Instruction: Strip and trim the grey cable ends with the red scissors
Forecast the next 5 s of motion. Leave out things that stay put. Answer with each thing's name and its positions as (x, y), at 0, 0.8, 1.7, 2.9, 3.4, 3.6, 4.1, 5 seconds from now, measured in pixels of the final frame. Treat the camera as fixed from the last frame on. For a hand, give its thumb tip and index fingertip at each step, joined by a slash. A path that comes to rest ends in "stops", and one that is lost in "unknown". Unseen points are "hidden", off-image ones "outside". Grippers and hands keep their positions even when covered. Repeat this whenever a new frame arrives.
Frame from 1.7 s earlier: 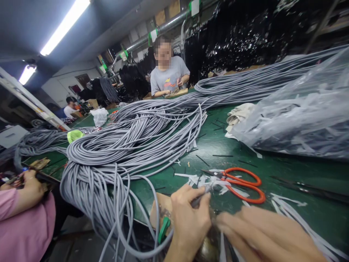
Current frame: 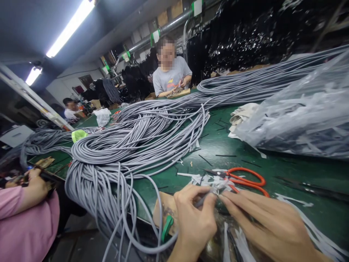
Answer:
grey cable: (203, 198) (196, 191) (201, 187) (209, 191) (210, 192) (211, 193) (204, 195) (209, 188)
thin black sleeve: hidden hidden hidden (229, 179) (252, 190) (254, 195) (250, 194) (265, 192)
left hand: (207, 191)/(214, 193) (195, 185)/(209, 191) (201, 186)/(213, 193) (219, 194)/(222, 199) (220, 194)/(218, 188) (218, 193)/(217, 195) (206, 177)/(203, 188) (213, 186)/(218, 185)

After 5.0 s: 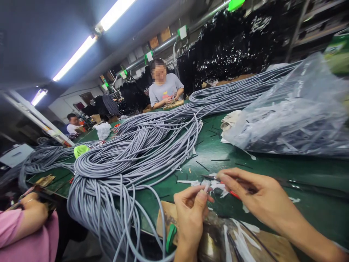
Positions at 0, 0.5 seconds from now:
grey cable: (204, 191) (211, 198)
thin black sleeve: (248, 189) (243, 207)
left hand: (206, 188)/(213, 188) (213, 193)/(225, 200)
right hand: (214, 176)/(214, 183) (213, 191)/(232, 211)

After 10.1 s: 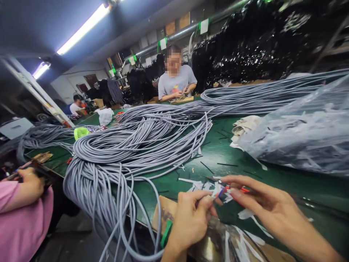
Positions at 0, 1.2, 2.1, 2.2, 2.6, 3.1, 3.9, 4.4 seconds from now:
red scissors: (236, 188) (236, 188) (236, 188) (236, 188) (236, 188) (235, 186) (220, 195) (239, 188)
grey cable: (213, 195) (211, 194) (192, 187) (193, 188) (194, 188) (190, 188) (192, 189) (198, 190)
left hand: (211, 193)/(228, 208) (209, 195)/(217, 213) (194, 185)/(197, 176) (194, 186)/(199, 177) (196, 188)/(198, 177) (190, 184)/(198, 187) (196, 180)/(200, 198) (205, 186)/(206, 188)
right hand: (228, 184)/(217, 180) (209, 191)/(223, 210) (230, 180)/(230, 185) (236, 178)/(234, 182) (250, 180)/(237, 175) (246, 186)/(236, 188) (222, 193)/(219, 202) (213, 182)/(227, 195)

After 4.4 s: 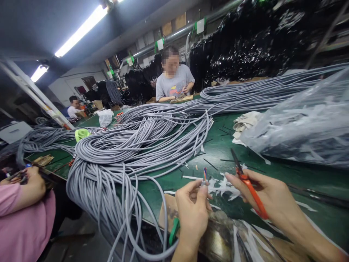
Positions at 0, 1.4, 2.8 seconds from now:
red scissors: (245, 182) (282, 194) (245, 192)
grey cable: (204, 186) (213, 186) (213, 194)
left hand: (211, 182)/(212, 184) (222, 184)/(219, 186) (206, 197)/(225, 195)
right hand: (219, 177)/(233, 190) (220, 189)/(225, 188) (230, 198)/(226, 201)

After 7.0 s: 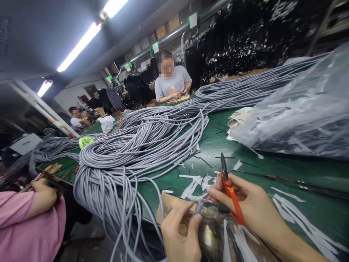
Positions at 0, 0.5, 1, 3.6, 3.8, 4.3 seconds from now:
red scissors: (230, 189) (210, 207) (220, 190) (224, 195) stops
grey cable: hidden hidden hidden (181, 193) (196, 183) (215, 188)
thin black sleeve: hidden hidden hidden (223, 162) (229, 171) (253, 182)
right hand: (206, 188)/(215, 189) (212, 206)/(210, 211) (222, 191)/(222, 198) (216, 165)/(215, 168) (214, 176)/(205, 177) (218, 176)/(216, 183)

